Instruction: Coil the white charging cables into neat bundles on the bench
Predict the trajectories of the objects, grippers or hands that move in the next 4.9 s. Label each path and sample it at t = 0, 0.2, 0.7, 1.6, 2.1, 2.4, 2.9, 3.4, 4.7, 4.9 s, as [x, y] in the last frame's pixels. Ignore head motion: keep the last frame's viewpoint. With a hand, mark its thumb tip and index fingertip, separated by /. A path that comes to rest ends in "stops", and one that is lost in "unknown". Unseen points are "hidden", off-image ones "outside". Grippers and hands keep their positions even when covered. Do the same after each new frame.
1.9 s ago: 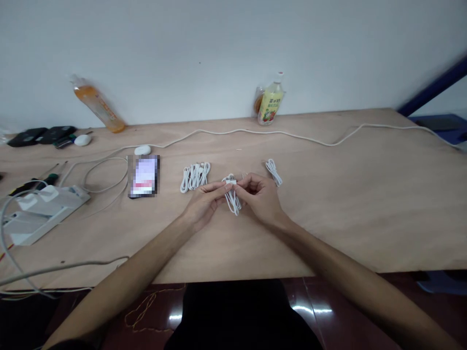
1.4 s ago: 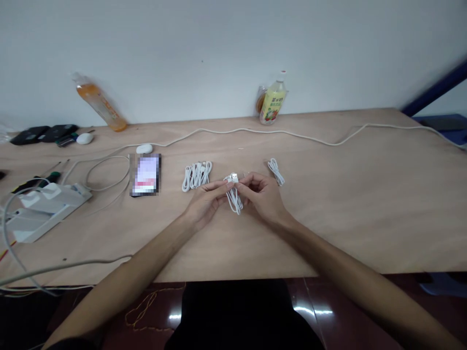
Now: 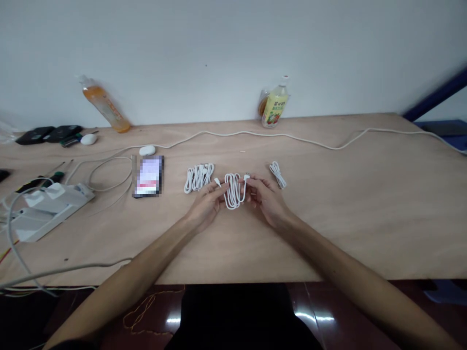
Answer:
left hand: [233, 184]/[236, 183] [229, 179]/[235, 179] [221, 176]/[230, 164] [232, 187]/[242, 176] [223, 186]/[236, 168] [237, 189]/[245, 180] [237, 193]/[245, 187] [239, 193]/[247, 184] [240, 195]/[246, 190] [237, 191]/[244, 187]
right hand: [242, 181]/[240, 186] [244, 174]/[241, 181] [238, 179]/[237, 176] [238, 183]/[237, 178] [237, 179]/[241, 189] [238, 177]/[245, 192] [239, 177]/[245, 191] [235, 184]/[240, 191] stops

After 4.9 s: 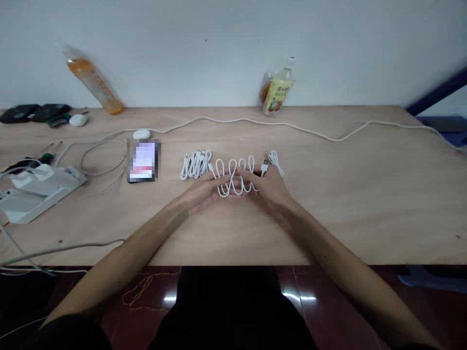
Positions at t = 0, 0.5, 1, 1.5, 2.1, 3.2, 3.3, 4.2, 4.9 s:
left hand: [234, 178]/[240, 175] [223, 169]/[232, 155] [223, 169]/[236, 163] [226, 174]/[238, 167] [220, 171]/[234, 158] [204, 153]/[235, 160] [203, 153]/[234, 159] [209, 167]/[231, 157] [210, 165]/[231, 158]
right hand: [232, 168]/[238, 179] [236, 170]/[232, 170] [239, 165]/[240, 175] [236, 164]/[233, 175] [235, 167]/[228, 167] [240, 161]/[230, 170] [241, 160]/[229, 169] [240, 167]/[233, 168] [243, 160]/[235, 165]

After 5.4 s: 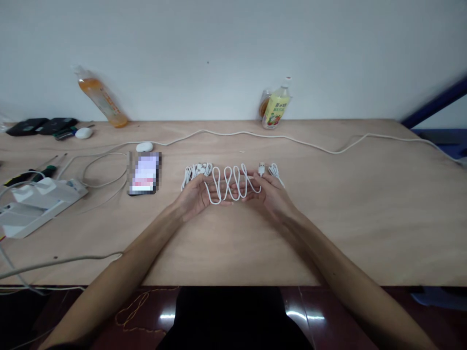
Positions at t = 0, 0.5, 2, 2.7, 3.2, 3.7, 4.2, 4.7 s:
left hand: [215, 180]/[233, 174] [209, 178]/[228, 171] [209, 177]/[231, 172] [190, 160]/[232, 171] [190, 161]/[232, 172] [196, 161]/[234, 175] [206, 163]/[234, 175] [214, 182]/[235, 174]
right hand: [246, 171]/[237, 175] [249, 170]/[239, 172] [248, 170]/[237, 172] [262, 159]/[234, 174] stops

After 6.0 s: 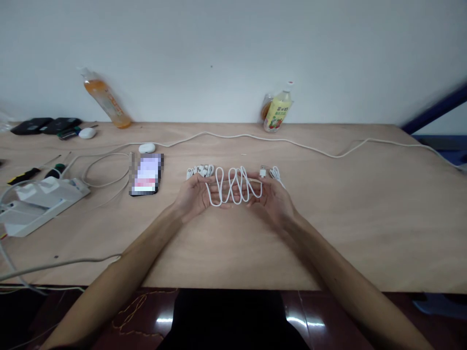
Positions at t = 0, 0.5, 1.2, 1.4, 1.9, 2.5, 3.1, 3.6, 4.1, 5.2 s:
right hand: [254, 178]/[239, 178] [255, 177]/[238, 177] [257, 176]/[238, 174] [258, 176]/[238, 174] [258, 176]/[240, 177] [247, 179]/[238, 173] [242, 182]/[235, 171] [240, 185]/[234, 172] [241, 183]/[237, 166] [242, 182]/[239, 168]

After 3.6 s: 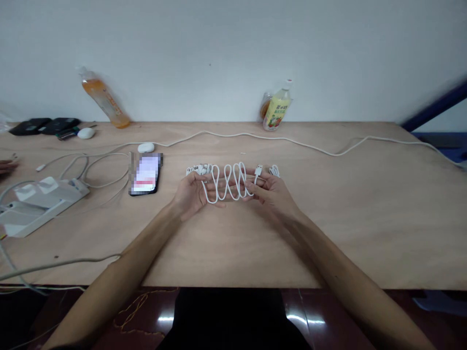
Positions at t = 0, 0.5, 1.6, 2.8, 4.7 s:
white USB charging cable: [230, 183] [230, 182] [230, 181] [229, 180] [225, 198]
left hand: [206, 179]/[230, 171] [206, 178]/[229, 170] [206, 178]/[230, 170] [204, 178]/[228, 170] [226, 190]/[249, 184]
right hand: [240, 183]/[234, 170] [240, 181]/[236, 165] [241, 181]/[238, 167] [243, 181]/[240, 169] [224, 202]/[223, 200]

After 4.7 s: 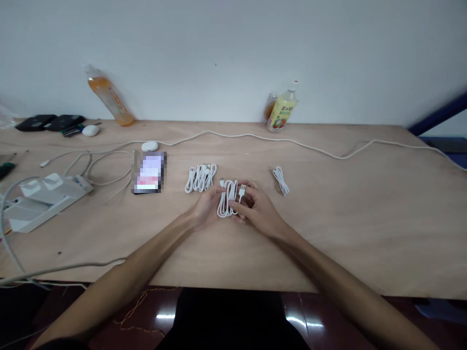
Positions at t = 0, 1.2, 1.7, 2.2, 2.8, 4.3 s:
white USB charging cable: [228, 198] [225, 192] [228, 197] [228, 205] [236, 197] [240, 199]
left hand: [230, 190]/[253, 184] [237, 186]/[246, 179] [234, 176]/[254, 178] [240, 181]/[247, 175] [237, 181]/[239, 182] [243, 187]/[238, 187]
right hand: [227, 202]/[226, 200] [237, 189]/[235, 192] [237, 189]/[238, 192] [233, 196]/[230, 197] [238, 188]/[239, 190] [237, 188]/[240, 191]

